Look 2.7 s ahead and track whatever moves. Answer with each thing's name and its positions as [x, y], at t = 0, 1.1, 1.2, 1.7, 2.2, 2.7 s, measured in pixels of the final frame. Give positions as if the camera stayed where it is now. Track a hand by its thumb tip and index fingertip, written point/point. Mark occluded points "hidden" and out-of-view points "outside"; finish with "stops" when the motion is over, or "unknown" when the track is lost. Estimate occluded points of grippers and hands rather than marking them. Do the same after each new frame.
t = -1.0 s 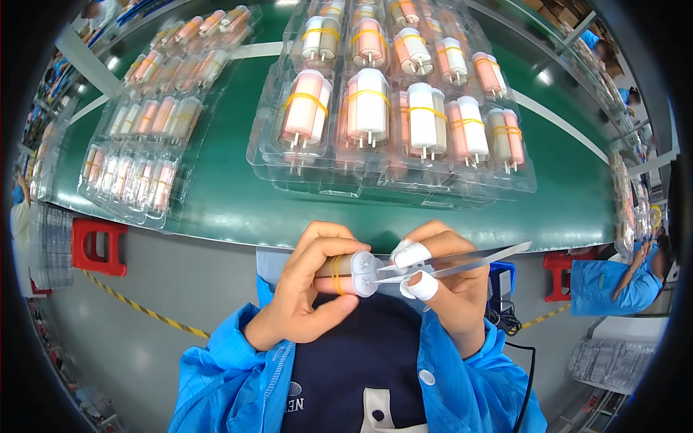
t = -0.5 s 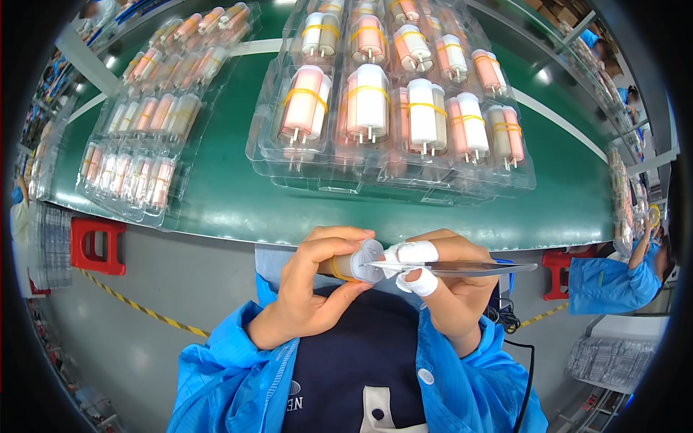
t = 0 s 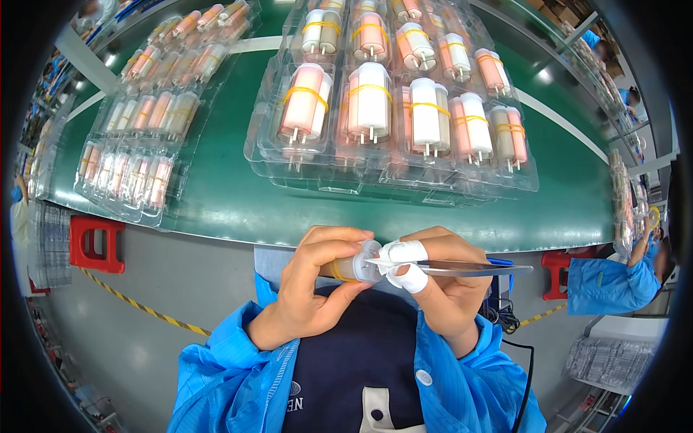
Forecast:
rubber-banded bundle of small cylinders: [351, 263] [350, 261] [345, 260] [346, 257] [347, 254] [352, 249]
metal tweezers with white tips: [450, 268] [443, 268] [431, 259] [416, 237] [471, 261] [458, 257]
left hand: [371, 283]/[354, 248] [359, 281]/[349, 250] [347, 278]/[346, 252] [350, 287]/[348, 270] [360, 285]/[343, 229] [363, 281]/[347, 227]
right hand: [397, 274]/[401, 250] [390, 270]/[387, 256] [385, 267]/[381, 255] [384, 270]/[384, 262] [440, 265]/[436, 247] [417, 270]/[419, 247]

